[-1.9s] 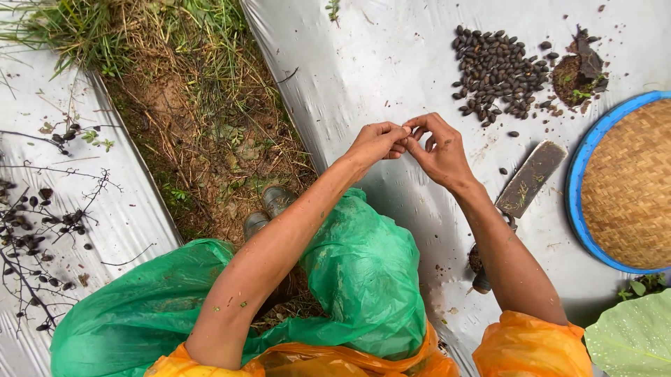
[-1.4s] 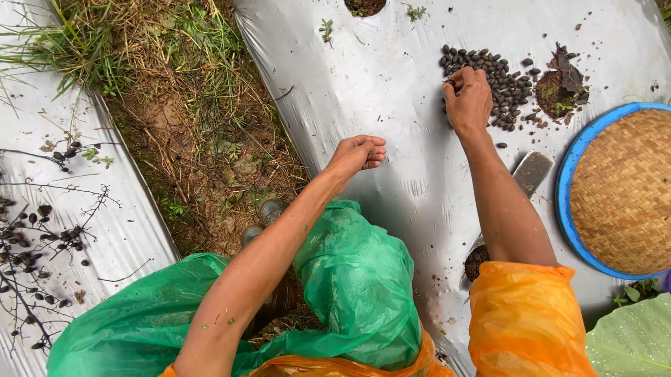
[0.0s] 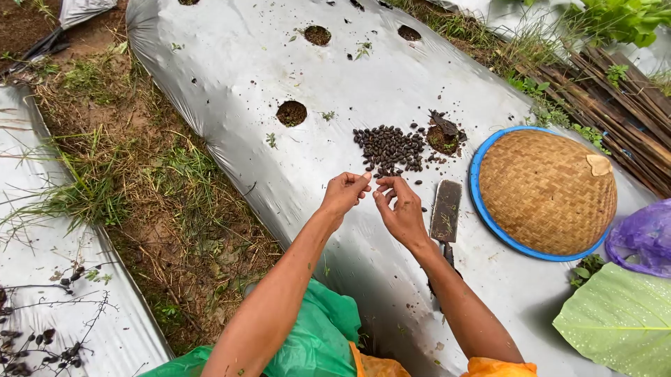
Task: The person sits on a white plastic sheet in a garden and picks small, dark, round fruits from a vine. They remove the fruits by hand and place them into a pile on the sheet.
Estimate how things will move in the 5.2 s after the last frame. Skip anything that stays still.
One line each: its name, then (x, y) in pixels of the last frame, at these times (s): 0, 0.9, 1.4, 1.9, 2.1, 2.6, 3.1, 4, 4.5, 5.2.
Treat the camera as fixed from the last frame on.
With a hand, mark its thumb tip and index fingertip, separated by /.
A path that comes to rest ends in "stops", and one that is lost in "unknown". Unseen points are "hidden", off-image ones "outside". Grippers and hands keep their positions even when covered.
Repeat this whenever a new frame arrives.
left hand: (371, 175)/(365, 182) (368, 181)/(362, 192) (367, 186)/(365, 190) (367, 185)/(365, 191) (368, 184)/(364, 191) (369, 185)/(366, 193) (345, 191)/(350, 190) (350, 184)/(359, 181) (339, 181)/(347, 178) (343, 186)/(351, 182)
right hand: (377, 192)/(377, 184) (367, 191)/(369, 189) (369, 191)/(370, 189) (367, 191)/(369, 189) (368, 190)/(369, 189) (369, 191)/(371, 191) (376, 172)/(378, 168) (366, 128)/(367, 126) (350, 188)/(351, 178) (348, 191)/(349, 187)

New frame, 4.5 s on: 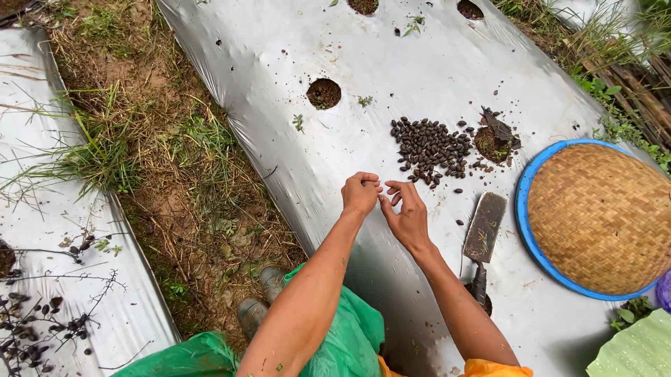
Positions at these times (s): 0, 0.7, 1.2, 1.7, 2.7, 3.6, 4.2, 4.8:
small dark round fruit: hidden hidden (375, 187) (390, 193) (400, 191) hidden hidden hidden
left hand: (370, 183)/(379, 181) (373, 189)/(383, 185) (386, 191)/(390, 189) (389, 189)/(386, 190) (376, 188)/(388, 187) (380, 188)/(385, 190) (385, 200)/(392, 201) (363, 171)/(368, 174)
right hand: (383, 197)/(386, 185) (381, 200)/(383, 195) (390, 198)/(395, 195) (393, 198)/(395, 194) (401, 194)/(405, 188) (383, 202)/(385, 193) (387, 208)/(388, 203) (379, 192)/(379, 186)

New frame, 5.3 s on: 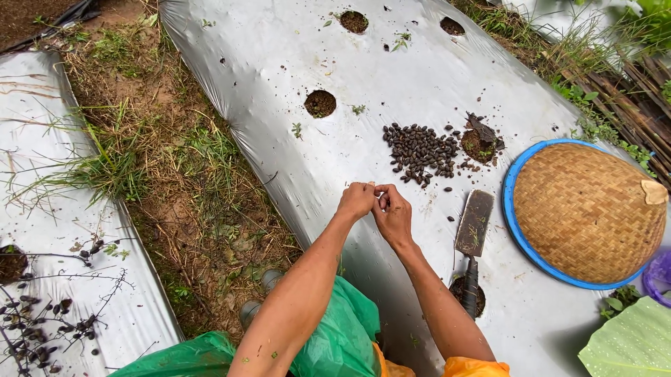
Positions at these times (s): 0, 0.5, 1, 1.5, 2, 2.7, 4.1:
left hand: (373, 183)/(375, 196) (375, 189)/(375, 195) (375, 193)/(375, 197) (378, 194)/(376, 199) (378, 193)/(376, 198) (379, 193)/(377, 197) (387, 195)/(384, 192)
right hand: (373, 199)/(375, 193) (380, 196)/(383, 192) (379, 199)/(383, 194) (381, 200)/(384, 197) (381, 199)/(384, 197) (383, 198)/(387, 195) (411, 119)/(404, 115)

